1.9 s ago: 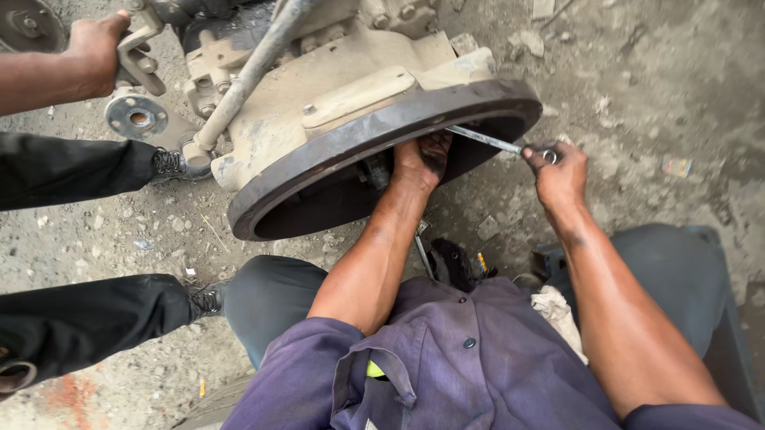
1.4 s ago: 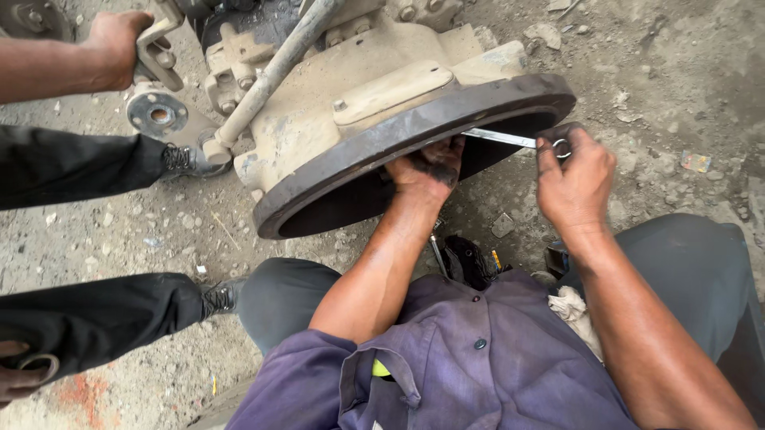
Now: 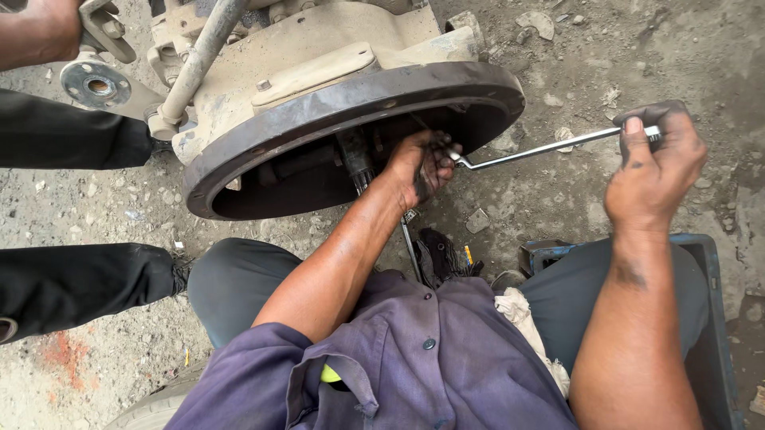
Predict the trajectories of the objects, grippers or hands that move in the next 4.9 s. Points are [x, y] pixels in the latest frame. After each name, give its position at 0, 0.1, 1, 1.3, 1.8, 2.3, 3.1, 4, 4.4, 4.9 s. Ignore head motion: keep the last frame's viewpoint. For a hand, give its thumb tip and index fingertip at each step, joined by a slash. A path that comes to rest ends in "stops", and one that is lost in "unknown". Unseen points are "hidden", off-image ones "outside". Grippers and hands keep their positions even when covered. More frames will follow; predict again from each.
long silver ring wrench: [555, 146] [549, 153] [555, 147] [553, 146] [549, 150] [550, 150] [550, 147] [550, 147] [514, 125] [485, 127]
left hand: [434, 137]/[443, 143] [429, 135]/[440, 143] [411, 97]/[420, 94] [413, 95]/[423, 93] [416, 92]/[424, 91] [406, 88]/[420, 90] [408, 85]/[420, 86] [405, 88]/[416, 87] stops
right hand: [629, 127]/[625, 128] [628, 126]/[626, 132] [632, 119]/[630, 133] [628, 119]/[626, 132] [620, 119]/[619, 134] [616, 123]/[614, 134] [613, 120]/[610, 130] [625, 116]/[619, 121] [601, 107]/[588, 128] [553, 121]/[542, 138]

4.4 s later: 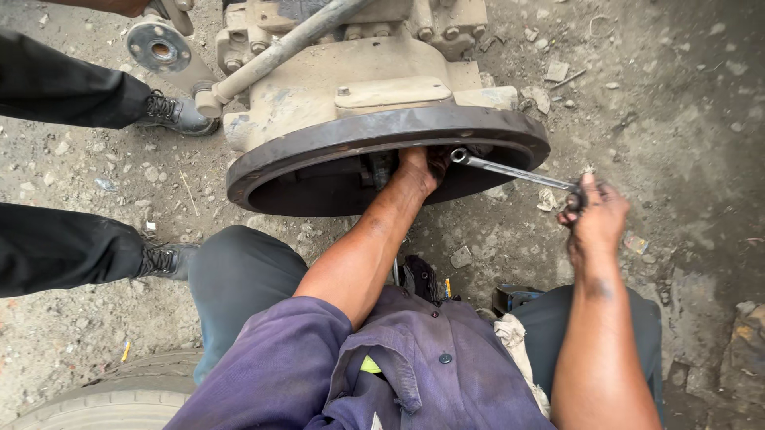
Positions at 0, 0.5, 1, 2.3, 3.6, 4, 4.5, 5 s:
long silver ring wrench: [519, 173] [493, 171] [498, 170] [482, 158] [558, 200] stops
left hand: [426, 125]/[436, 124] [422, 129]/[435, 128] [426, 125]/[438, 127] [401, 112]/[424, 98] [424, 159]/[433, 159] [424, 155]/[436, 152] [424, 142]/[433, 142] [420, 135]/[424, 137]
right hand: [590, 173]/[577, 187] [550, 177]/[538, 189] [549, 180]/[534, 191] [503, 171]/[525, 168] [642, 210]/[630, 214] [635, 209]/[624, 218] [629, 214]/[617, 220] [631, 217]/[620, 219]

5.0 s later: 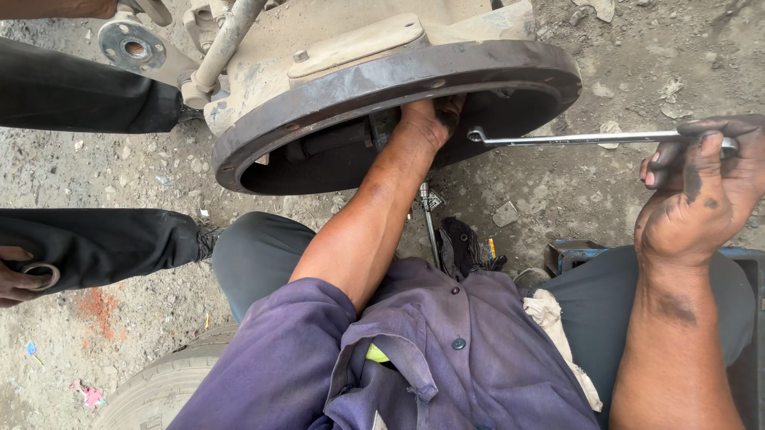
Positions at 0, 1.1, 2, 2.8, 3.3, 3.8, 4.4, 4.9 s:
long silver ring wrench: [598, 137] [549, 101] [530, 105] [536, 113] [523, 94] [557, 91] [623, 139] [645, 150]
left hand: [431, 71]/[438, 72] [441, 56]/[454, 52] [447, 60]/[452, 56] [426, 80]/[448, 71] [414, 95]/[442, 78] [436, 77]/[462, 81] [483, 140]/[479, 151] [453, 101]/[463, 103]
right hand: [710, 144]/[694, 148] [617, 120]/[593, 125] [589, 116]/[573, 127] [582, 129]/[582, 124] [573, 115]/[579, 111] [623, 100]/[627, 95] [764, 92]/[745, 110] [721, 99]/[708, 114]

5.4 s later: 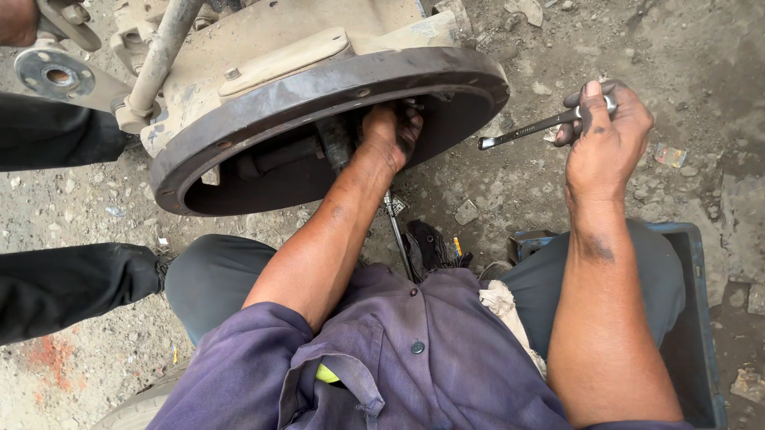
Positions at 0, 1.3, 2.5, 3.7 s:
long silver ring wrench: [545, 123] [538, 119] [538, 127] [430, 140]
left hand: [392, 96]/[401, 95] [385, 77]/[400, 76] [377, 74]/[394, 69] [393, 72]/[409, 63]
right hand: [596, 82]/[582, 94] [589, 77]/[576, 96] [614, 80]/[595, 100] [454, 180]/[461, 183]

